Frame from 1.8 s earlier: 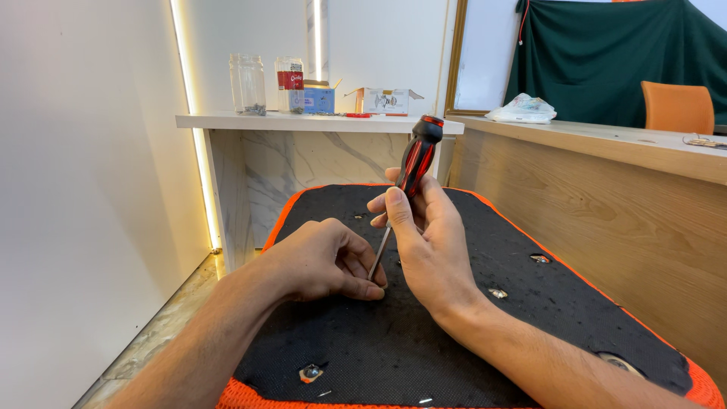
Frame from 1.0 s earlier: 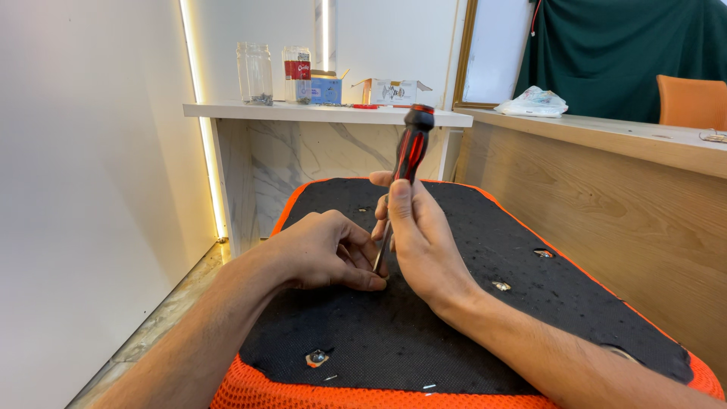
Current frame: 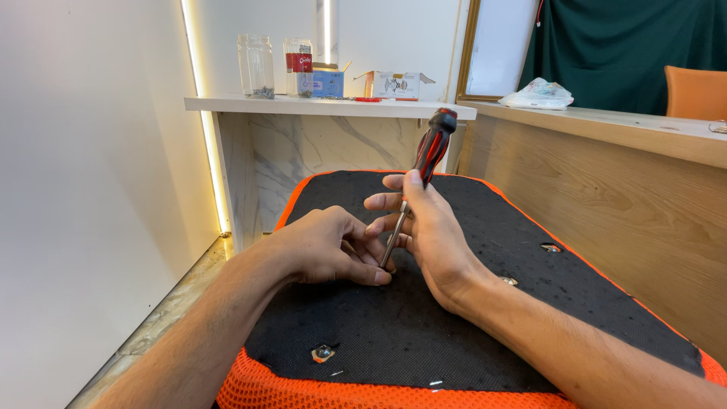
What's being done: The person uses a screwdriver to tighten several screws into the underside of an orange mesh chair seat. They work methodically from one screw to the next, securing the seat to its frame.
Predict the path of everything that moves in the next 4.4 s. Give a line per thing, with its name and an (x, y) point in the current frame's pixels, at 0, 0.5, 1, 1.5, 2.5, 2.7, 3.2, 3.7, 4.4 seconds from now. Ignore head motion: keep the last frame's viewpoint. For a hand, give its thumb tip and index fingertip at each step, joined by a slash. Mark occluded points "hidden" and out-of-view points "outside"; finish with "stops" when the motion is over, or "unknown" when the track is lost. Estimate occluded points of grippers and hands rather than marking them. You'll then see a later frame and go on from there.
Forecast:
red and black screwdriver: (420, 180) (418, 185) (413, 182) (418, 185) (419, 185) (420, 176) (413, 165) (412, 168) (421, 190)
right hand: (417, 172)/(384, 186) (423, 169)/(387, 181) (414, 176)/(386, 180) (420, 170)/(389, 180) (420, 185)/(402, 188) (406, 178)/(396, 193) (396, 171)/(389, 183) (398, 178)/(388, 180) (412, 179)/(391, 193)

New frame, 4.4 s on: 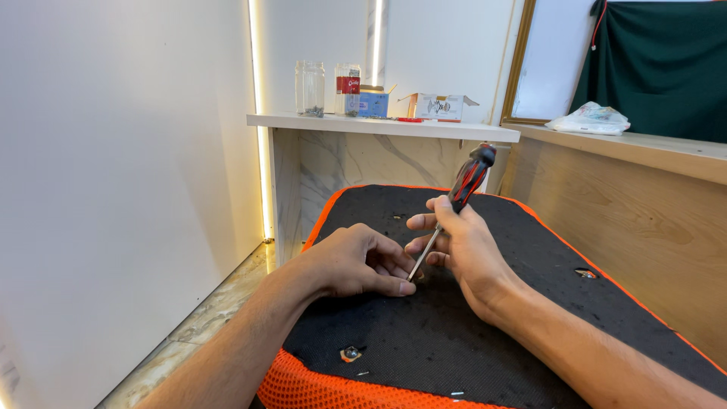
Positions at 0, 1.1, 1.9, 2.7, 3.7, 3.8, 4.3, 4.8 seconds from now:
red and black screwdriver: (453, 207) (438, 198) (435, 198) (458, 214) (418, 199) (427, 200) (419, 190) (430, 193)
left hand: (408, 293)/(411, 277) (394, 294)/(397, 284) (419, 293)/(413, 279) (422, 294)/(414, 280) (414, 296)/(405, 285) (417, 287)/(402, 280) (409, 295)/(407, 279) (410, 295)/(410, 280)
right hand: (444, 195)/(424, 208) (435, 195)/(407, 206) (430, 201)/(414, 206) (470, 196)/(438, 210) (408, 211)/(398, 208) (408, 207)/(401, 215) (417, 193)/(399, 203) (429, 193)/(408, 205)

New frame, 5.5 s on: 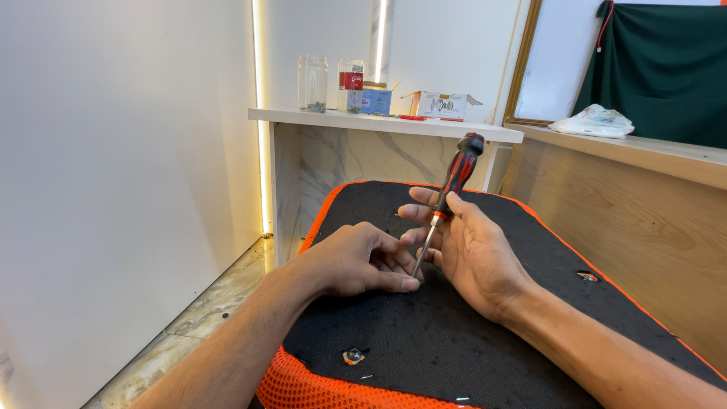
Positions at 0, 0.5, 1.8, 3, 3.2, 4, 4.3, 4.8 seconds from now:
left hand: (412, 290)/(408, 279) (404, 291)/(408, 279) (395, 258)/(386, 239) stops

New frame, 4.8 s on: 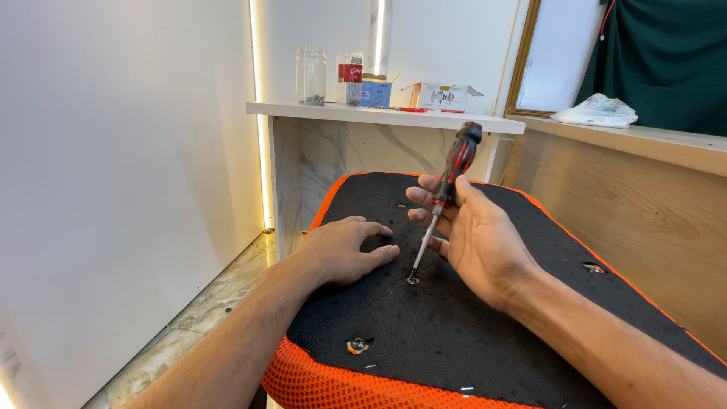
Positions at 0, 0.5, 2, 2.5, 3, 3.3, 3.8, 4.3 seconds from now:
red and black screwdriver: (444, 195) (434, 210) (524, 217) (528, 229) (532, 232) (538, 233) stops
left hand: (395, 252)/(385, 233) (396, 252)/(385, 232) (465, 259)/(459, 253) (443, 258)/(444, 247) (441, 255)/(438, 247) (443, 255)/(440, 248) (444, 257)/(439, 237) (447, 258)/(441, 244)
right hand: (458, 178)/(424, 184) (455, 184)/(427, 186) (514, 201)/(513, 215) (522, 217)/(517, 228) (529, 222)/(524, 232) (536, 220)/(531, 233) (532, 223)/(527, 235) (538, 220)/(529, 235)

